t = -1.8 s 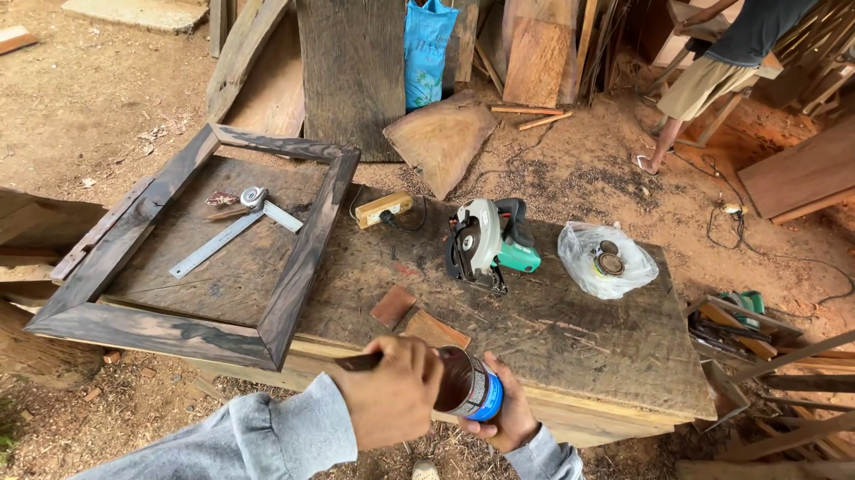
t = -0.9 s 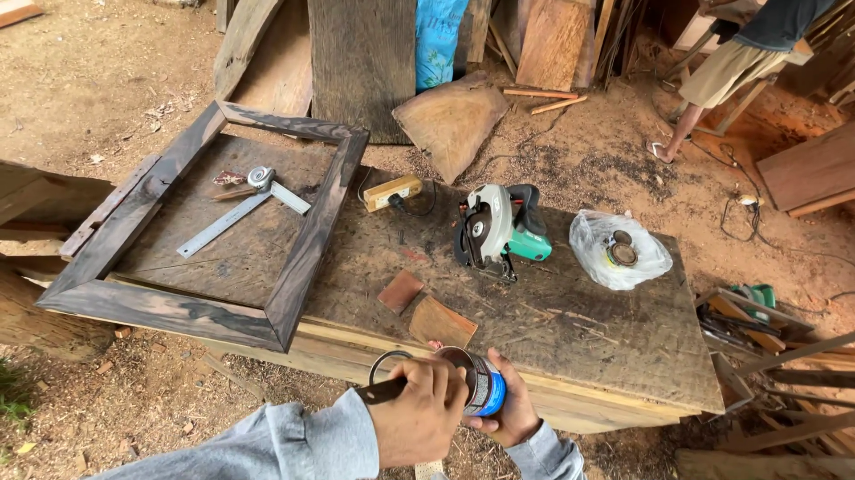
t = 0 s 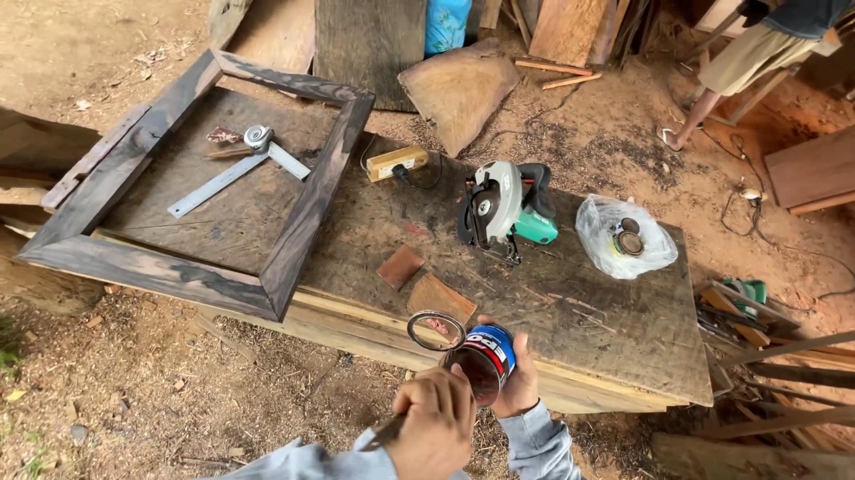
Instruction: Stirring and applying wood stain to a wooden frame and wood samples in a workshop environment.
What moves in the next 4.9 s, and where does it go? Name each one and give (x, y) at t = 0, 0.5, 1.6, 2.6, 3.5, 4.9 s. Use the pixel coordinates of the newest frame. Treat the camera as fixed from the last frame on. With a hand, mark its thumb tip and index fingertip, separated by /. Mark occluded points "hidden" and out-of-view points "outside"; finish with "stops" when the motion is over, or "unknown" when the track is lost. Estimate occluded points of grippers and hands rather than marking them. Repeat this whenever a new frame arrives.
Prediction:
blue epoxy can: (481, 363) (491, 362) (515, 344) (452, 284) (471, 300) (460, 311)
metal knife with dark handle: (398, 424) (384, 394) (413, 374) (397, 344) hidden (306, 352)
left hand: (452, 407)/(447, 363) (455, 410)/(446, 396) (375, 401)/(390, 360) (393, 359)/(391, 352) (357, 379)/(363, 350) (391, 342)/(395, 318)
right hand: (527, 333)/(479, 320) (526, 341)/(491, 321) (558, 333)/(522, 310) (483, 266)/(450, 268) (514, 276)/(480, 266) (502, 283)/(479, 269)

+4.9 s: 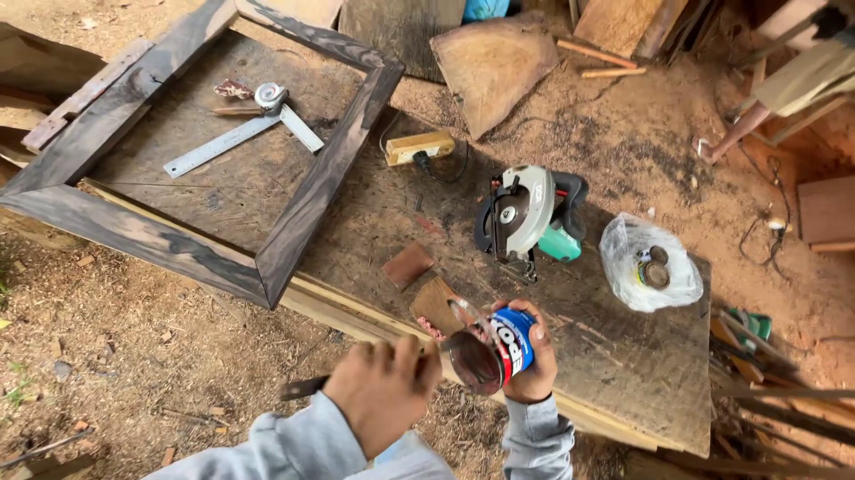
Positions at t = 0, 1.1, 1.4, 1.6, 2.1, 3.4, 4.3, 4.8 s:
blue epoxy can: (490, 351) (511, 360) (509, 352) (530, 333) (505, 296) (516, 336) (511, 372) (508, 370)
metal knife with dark handle: (321, 384) (446, 412) (441, 402) (417, 383) (418, 356) hidden (429, 383) (436, 374)
left hand: (416, 385)/(422, 355) (415, 432)/(431, 420) (419, 425)/(431, 391) (390, 407)/(395, 383) (414, 365)/(411, 364) unknown
right hand: (544, 330)/(517, 305) (564, 347)/(533, 314) (559, 347)/(531, 313) (570, 334)/(541, 303) (546, 291)/(501, 275) (557, 320)/(521, 287) (549, 338)/(499, 328) (550, 339)/(498, 331)

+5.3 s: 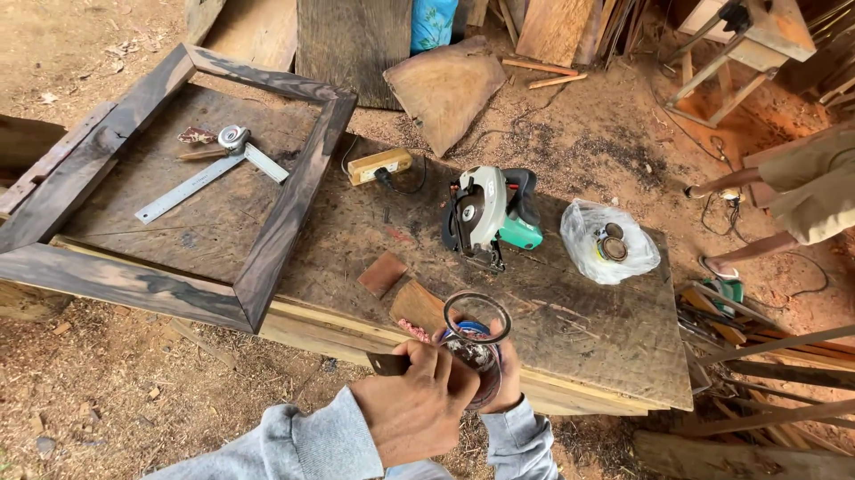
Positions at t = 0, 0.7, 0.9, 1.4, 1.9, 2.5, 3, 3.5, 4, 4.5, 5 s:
blue epoxy can: (472, 363) (470, 362) (471, 360) (454, 350) (455, 356) (454, 356) (457, 353) (475, 353) (470, 354) stops
metal knife with dark handle: (395, 364) (387, 362) (377, 370) (390, 401) (359, 407) (336, 405) (401, 426) (378, 429) (353, 432) (435, 361) (461, 364)
left hand: (435, 417)/(427, 381) (432, 412)/(421, 384) (432, 415)/(419, 388) (451, 409)/(428, 370) (434, 397)/(415, 359) (429, 419)/(417, 394) (453, 391)/(432, 356) (436, 402)/(420, 381) (443, 396)/(417, 364) (446, 394)/(424, 365) (451, 414)/(438, 397)
right hand: (502, 321)/(454, 320) (500, 320)/(454, 323) (502, 318)/(456, 320) (496, 326)/(454, 327) (499, 326)/(458, 325) (498, 330)/(460, 321) (508, 329)/(469, 316) (521, 334)/(474, 312) (516, 338)/(481, 312) (514, 349)/(490, 312) (518, 338)/(486, 317)

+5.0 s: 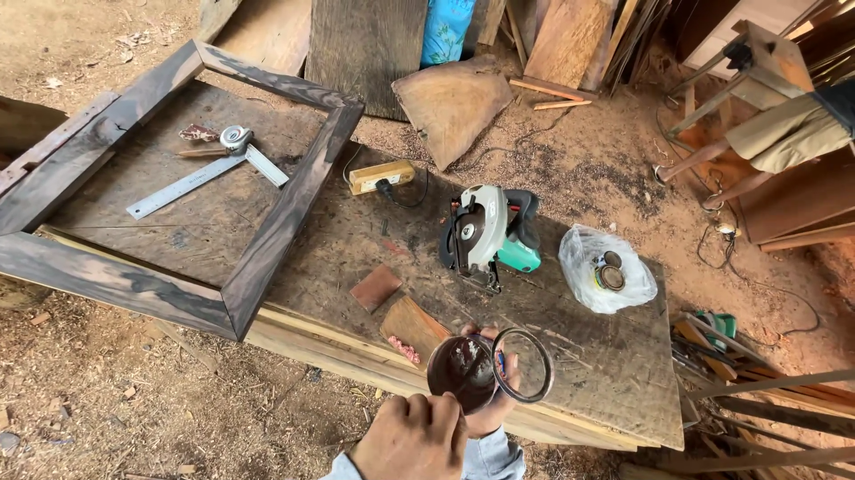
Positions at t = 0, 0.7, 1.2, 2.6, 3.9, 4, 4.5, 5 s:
blue epoxy can: (465, 371) (470, 374) (480, 378) (477, 372) (466, 374) (465, 375) (461, 388) (450, 389)
metal knife with dark handle: (461, 383) (412, 446) (410, 421) (389, 413) (406, 414) (407, 420) (351, 397) (306, 432)
left hand: (447, 434)/(435, 415) (421, 401)/(432, 385) (451, 422)/(432, 389) (410, 416)/(412, 389) (431, 424)/(424, 391) (419, 428)/(416, 403) (427, 434)/(420, 407) (390, 430)/(399, 399)
right hand: (519, 359)/(488, 335) (523, 357)/(491, 335) (529, 353)/(495, 337) (521, 345)/(488, 330) (515, 343)/(473, 337) (515, 341)/(474, 335) (507, 343)/(466, 345) (495, 345)/(454, 346)

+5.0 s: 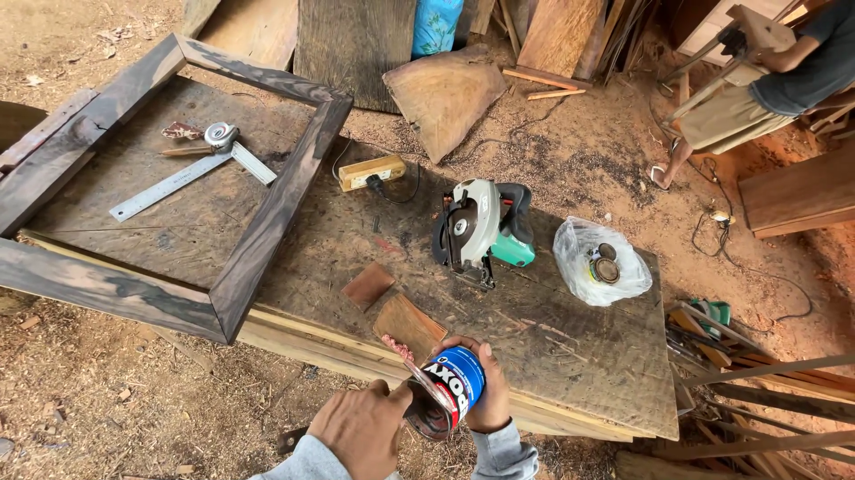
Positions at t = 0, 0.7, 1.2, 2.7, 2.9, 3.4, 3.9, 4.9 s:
blue epoxy can: (445, 389) (456, 372) (490, 354) (451, 328) (458, 334) (452, 362) (448, 362) (441, 369)
metal knife with dark handle: (299, 437) (404, 396) (366, 392) (373, 404) (372, 416) (400, 395) (441, 364) (341, 458)
left hand: (385, 432)/(394, 401) (382, 419)/(386, 397) (344, 419)/(350, 397) (369, 426)/(367, 417) (353, 435)/(359, 418) (372, 420)/(368, 381) (431, 418)/(420, 389) (411, 420)/(397, 384)
right hand: (490, 343)/(448, 345) (506, 343)/(467, 335) (524, 340)/(497, 328) (472, 295)/(439, 296) (479, 306)/(447, 299) (491, 334)/(450, 326) (491, 345)/(455, 326) (469, 354)/(436, 327)

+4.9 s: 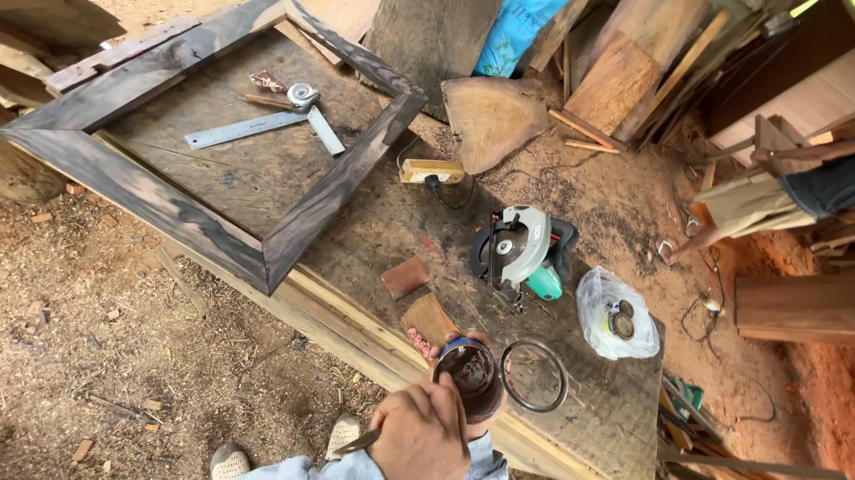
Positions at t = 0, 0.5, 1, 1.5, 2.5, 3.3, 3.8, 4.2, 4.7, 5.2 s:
blue epoxy can: (468, 377) (454, 371) (452, 367) (452, 372) (460, 377) (472, 385) (472, 385) (488, 366) (478, 337) (486, 334)
metal knife with dark handle: (366, 440) (358, 442) (371, 422) (343, 388) (373, 429) (363, 430) (357, 431) (379, 404) (394, 386) (423, 377)
left hand: (441, 420)/(436, 381) (429, 409)/(420, 368) (429, 401)/(417, 361) (414, 427)/(408, 424) (428, 410)/(416, 394) (440, 423)/(425, 405) (441, 432)/(424, 412) (355, 416)/(366, 395) (399, 392)/(402, 384) (427, 387)/(428, 378)
right hand: (500, 371)/(472, 336) (504, 360)/(470, 335) (507, 355)/(466, 336) (504, 350)/(464, 333) (512, 353)/(472, 338) (516, 356)/(479, 344) (520, 354)/(480, 343) (525, 348)/(489, 340) (504, 314)/(468, 314) (501, 309)/(467, 309)

